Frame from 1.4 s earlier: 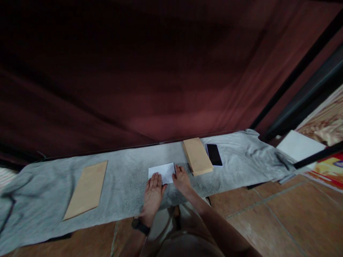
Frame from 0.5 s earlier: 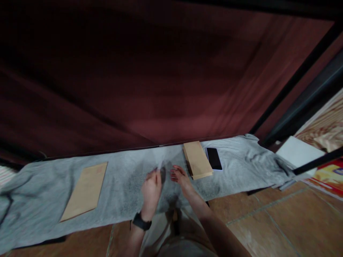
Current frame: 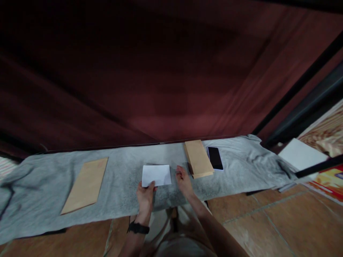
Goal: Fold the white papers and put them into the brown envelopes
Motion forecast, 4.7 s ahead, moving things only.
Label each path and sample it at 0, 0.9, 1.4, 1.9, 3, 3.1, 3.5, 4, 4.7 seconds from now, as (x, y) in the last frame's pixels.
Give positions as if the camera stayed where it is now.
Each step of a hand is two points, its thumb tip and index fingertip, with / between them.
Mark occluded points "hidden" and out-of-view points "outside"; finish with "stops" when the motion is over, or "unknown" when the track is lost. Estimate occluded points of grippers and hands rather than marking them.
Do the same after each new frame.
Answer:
folded white paper: (156, 175) (159, 178) (160, 178) (160, 177) (161, 178) (160, 178) (160, 178) (163, 175) (164, 174)
left hand: (154, 181)/(150, 180) (165, 180)/(164, 171) (156, 182)/(153, 172) (153, 183)/(149, 173) (152, 182)/(148, 172) (152, 182)/(148, 172) (152, 182)/(148, 172) (157, 186)/(154, 174) (177, 203)/(175, 190)
right hand: (175, 173)/(173, 167) (161, 187)/(157, 177) (170, 182)/(168, 171) (171, 182)/(168, 173) (174, 176)/(172, 168) (173, 174)/(172, 166) (170, 171)/(168, 167) (173, 171)/(171, 171) (166, 183)/(161, 180)

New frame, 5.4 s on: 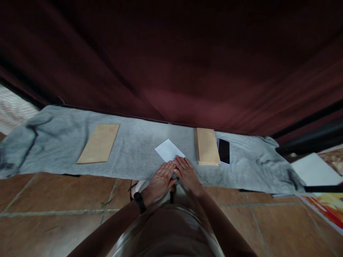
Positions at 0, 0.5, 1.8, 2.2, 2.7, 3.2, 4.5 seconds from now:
folded white paper: (170, 153) (170, 153) (172, 154) (171, 153) (170, 146) (169, 159) (168, 160)
left hand: (175, 181)/(176, 166) (166, 169)/(163, 157) (167, 150)/(166, 142) (164, 150)/(164, 143) (154, 145)/(153, 137) (170, 160)/(172, 152) (156, 160)/(155, 152)
right hand: (176, 170)/(174, 160) (177, 173)/(174, 165) (178, 170)/(175, 163) (180, 158)/(183, 150) (181, 150)/(178, 148) (179, 170)/(172, 167) (176, 167)/(180, 157)

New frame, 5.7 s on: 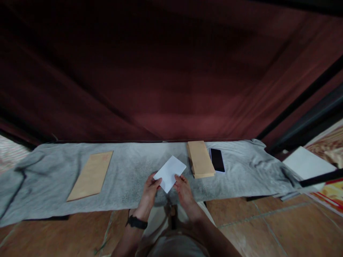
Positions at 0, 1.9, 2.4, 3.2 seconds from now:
brown envelope: (92, 175) (130, 178) (144, 180) (155, 190)
left hand: (163, 178)/(160, 175) (134, 191)/(126, 192) (151, 195)/(144, 198) (158, 201)/(161, 177)
right hand: (176, 176)/(174, 175) (175, 179)/(175, 173) (162, 185)/(160, 184) (170, 190)/(168, 187)

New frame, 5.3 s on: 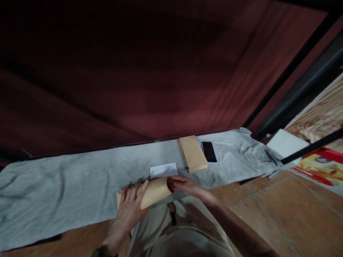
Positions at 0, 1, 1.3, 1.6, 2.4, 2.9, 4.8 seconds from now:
folded white paper: (163, 171) (162, 175) (167, 171) (170, 173) (170, 176) (169, 180) hidden
brown envelope: (145, 195) (131, 195) (132, 195) (131, 194) (131, 195) (133, 195) (143, 188)
left hand: (142, 202)/(147, 182) (134, 201)/(128, 183) (133, 202)/(127, 184) (135, 202)/(126, 184) (135, 203)/(128, 184) (137, 202)/(132, 183) (148, 191)/(147, 186)

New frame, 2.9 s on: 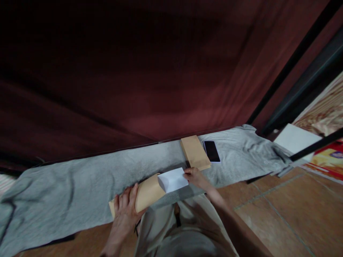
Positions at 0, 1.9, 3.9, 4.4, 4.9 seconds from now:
brown envelope: (138, 196) (147, 190) (159, 171) stops
left hand: (141, 203)/(136, 185) (152, 193)/(151, 188) (162, 185)/(157, 182) unknown
right hand: (184, 176)/(187, 181) (167, 179)/(169, 189) unknown

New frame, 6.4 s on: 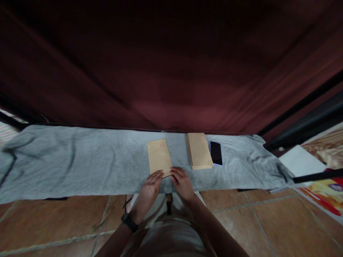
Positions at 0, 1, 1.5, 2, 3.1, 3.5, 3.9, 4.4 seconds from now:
left hand: (160, 182)/(165, 175) (158, 177)/(159, 177) (156, 178)/(159, 176) (159, 182)/(164, 174) (167, 161)/(167, 151) (166, 150)/(164, 142) (165, 153)/(164, 146) (168, 181)/(168, 169)
right hand: (172, 177)/(168, 174) (173, 174)/(169, 171) (160, 188)/(158, 178) (169, 184)/(166, 175) stops

